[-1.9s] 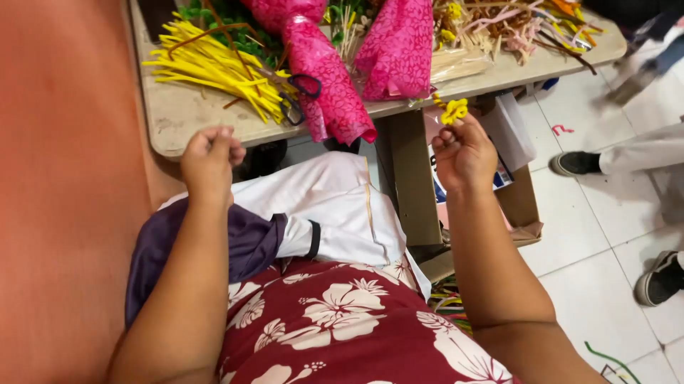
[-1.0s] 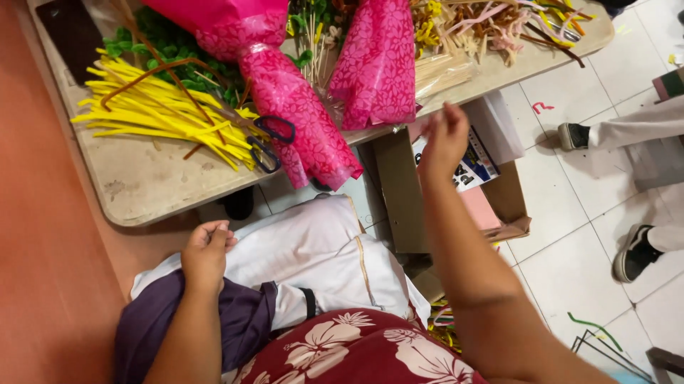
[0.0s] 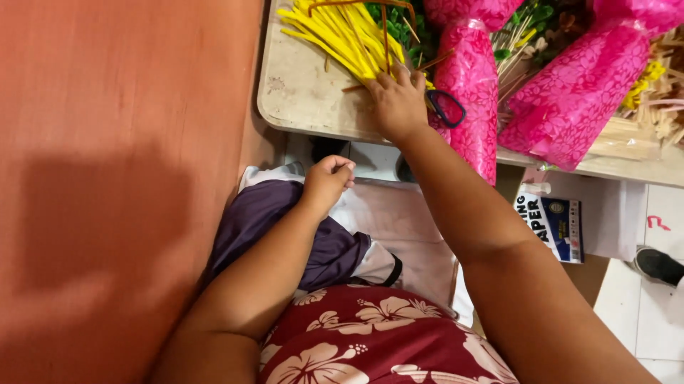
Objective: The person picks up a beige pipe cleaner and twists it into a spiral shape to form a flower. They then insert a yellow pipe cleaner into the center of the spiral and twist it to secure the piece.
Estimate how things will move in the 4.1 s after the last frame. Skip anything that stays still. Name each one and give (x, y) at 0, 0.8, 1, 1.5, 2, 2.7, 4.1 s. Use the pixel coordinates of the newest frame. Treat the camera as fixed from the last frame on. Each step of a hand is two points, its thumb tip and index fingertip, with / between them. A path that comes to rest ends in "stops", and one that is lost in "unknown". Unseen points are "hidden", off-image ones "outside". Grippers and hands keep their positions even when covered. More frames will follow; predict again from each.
beige pipe cleaner: hidden hidden hidden (390, 26) (435, 50) (456, 72) (477, 94)
left hand: (350, 166)/(354, 167) (353, 165)/(357, 165) (355, 166)/(358, 169) (356, 167)/(359, 168) (354, 168)/(357, 166) (384, 93)/(391, 71) (401, 76)/(394, 33)
right hand: (369, 98)/(367, 82) (387, 81)/(375, 59) (382, 81)/(375, 69) (422, 58)/(429, 48) (488, 92)/(484, 81) (523, 121)/(521, 110) (568, 164)/(571, 150)

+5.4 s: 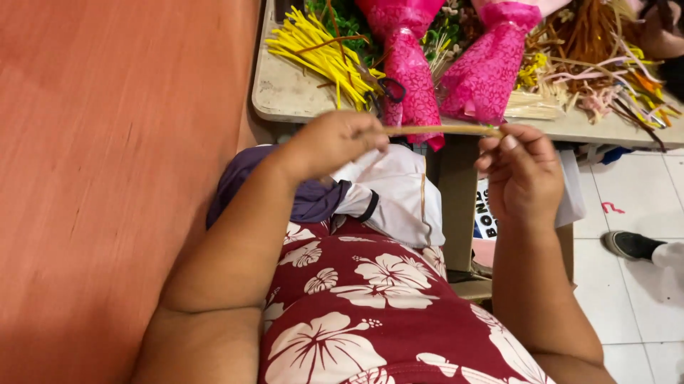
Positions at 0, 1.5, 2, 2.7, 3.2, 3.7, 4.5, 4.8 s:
beige pipe cleaner: (427, 130) (376, 125) (369, 119) (322, 125) (353, 134) (344, 127) (436, 156) (446, 174)
left hand: (385, 139)/(383, 151) (376, 123)/(396, 132) (375, 129)/(396, 133) (334, 82)/(343, 86) (302, 71)/(330, 89) (277, 70)/(300, 85) (419, 168)/(420, 166) (431, 179)/(431, 178)
right hand: (506, 141)/(506, 131) (434, 185)/(443, 204) (417, 193)/(422, 191) (422, 194)/(421, 183) (444, 182)/(443, 182) (449, 178)/(445, 176) (459, 196)/(479, 157) (455, 175)/(457, 160)

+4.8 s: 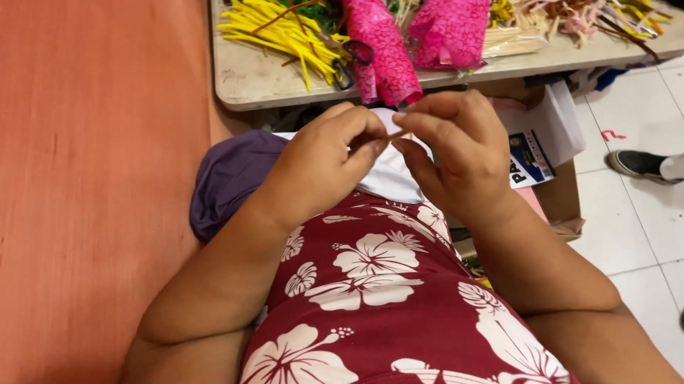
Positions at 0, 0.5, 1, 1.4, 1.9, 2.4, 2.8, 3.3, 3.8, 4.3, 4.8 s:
beige pipe cleaner: (393, 137) (393, 134) (411, 134) (417, 131) (419, 136) (414, 138) (418, 138) (428, 142) (424, 145) (427, 142) (422, 136)
left hand: (380, 144)/(380, 143) (383, 138)/(389, 138) (403, 146)/(402, 138) (406, 151)/(401, 150) (409, 152)/(406, 149) (398, 141)/(395, 139) (404, 141)/(403, 136) (413, 149)/(410, 141) (411, 148)/(412, 141) (415, 154)/(417, 152) (409, 150)/(405, 139)
right hand: (400, 136)/(400, 118) (412, 119)/(405, 117) (431, 122)/(434, 114) (424, 132)/(451, 106) (425, 134)/(444, 128) (426, 162)/(436, 157) (429, 155)/(440, 156) (446, 165)/(457, 135) (433, 161)/(432, 153) (439, 151)/(442, 152) (425, 146)/(434, 142)

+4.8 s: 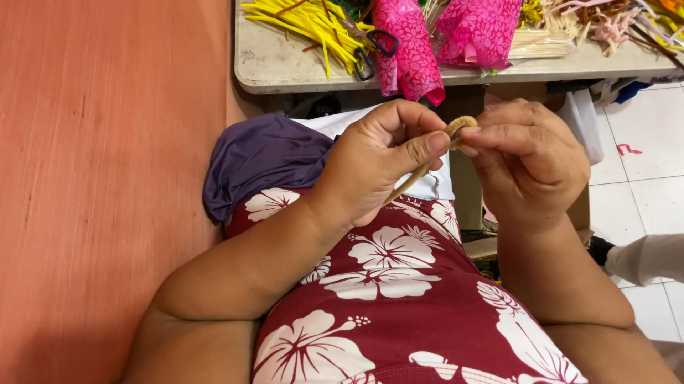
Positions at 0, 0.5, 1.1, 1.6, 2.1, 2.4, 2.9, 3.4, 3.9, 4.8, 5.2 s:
beige pipe cleaner: (456, 129) (459, 127) (453, 134) (455, 137) (454, 133) (445, 142) (440, 143) (450, 136) (458, 136) (457, 141) (451, 147)
left hand: (442, 142)/(437, 131) (452, 152)/(447, 129) (440, 138)/(444, 140) (443, 146)/(443, 140) (447, 150)/(446, 136) (438, 146)/(439, 143) (435, 139)/(435, 142) (444, 147)/(450, 131) (441, 141)/(443, 137) (438, 141)/(435, 146) (438, 150)/(435, 158)
right hand: (459, 140)/(469, 136) (468, 129)/(473, 127) (459, 137)/(468, 130) (464, 132)/(470, 138) (466, 136)/(459, 135) (454, 144)/(452, 133) (452, 145)/(443, 134) (460, 132)/(463, 123) (455, 141)/(464, 125) (483, 157)/(504, 109) (460, 140)/(463, 142)

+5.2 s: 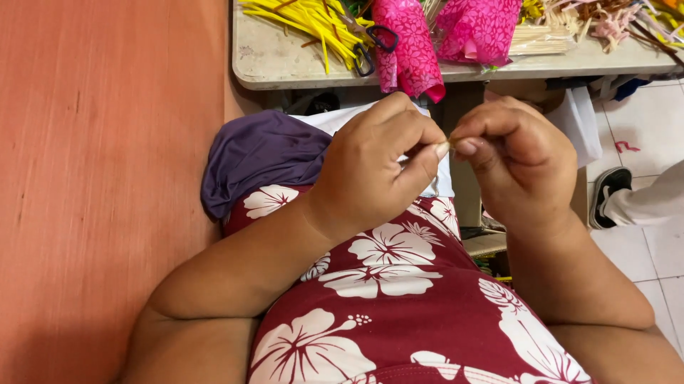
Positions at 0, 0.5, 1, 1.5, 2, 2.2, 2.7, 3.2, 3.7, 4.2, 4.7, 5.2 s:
beige pipe cleaner: (451, 142) (454, 126) (446, 131) (443, 127) (437, 130) (433, 127) (426, 109) (414, 84) (414, 91) (414, 97) (428, 114) (429, 112)
left hand: (439, 144)/(435, 153) (440, 135)/(436, 137) (439, 139)/(432, 146) (440, 137)/(436, 133) (434, 132)/(432, 132) (430, 127)/(425, 127) (422, 108)/(415, 104) (417, 100)/(411, 80) (413, 98)/(411, 93) (415, 106)/(412, 105) (428, 118)/(413, 128) (423, 118)/(417, 119)
right hand: (460, 135)/(464, 137) (460, 139)/(497, 115) (453, 128)/(462, 127) (449, 125)/(455, 121) (449, 122)/(450, 116) (447, 117)/(447, 113) (419, 145)/(448, 104) (433, 93)/(428, 85) (435, 91)/(440, 96) (445, 95)/(446, 104) (445, 106)/(453, 100) (439, 120)/(451, 94)

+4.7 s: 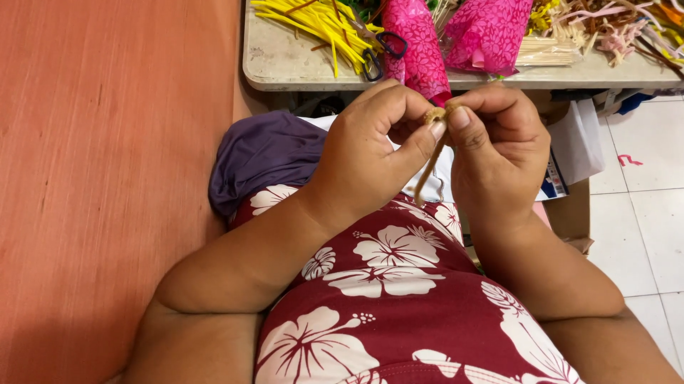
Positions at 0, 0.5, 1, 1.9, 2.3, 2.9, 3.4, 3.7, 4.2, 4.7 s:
beige pipe cleaner: (439, 117) (440, 116) (441, 122) (448, 140) (443, 129) (441, 137) (440, 141) (442, 141) (449, 119) (450, 122)
left hand: (440, 121)/(425, 130) (434, 122)/(429, 122) (437, 123)/(435, 107) (443, 125)/(457, 114) (429, 123)/(449, 112) (438, 144)/(436, 113) (445, 149)/(438, 120) (447, 147)/(445, 123) (444, 128)/(455, 108) (443, 131)/(447, 120)
right hand: (456, 111)/(464, 105) (449, 124)/(462, 99) (453, 124)/(467, 114) (465, 124)/(503, 118) (458, 130)/(478, 113) (462, 117)/(460, 120) (458, 124)/(453, 123) (450, 126)/(455, 128) (462, 124)/(470, 114) (455, 126)/(467, 117)

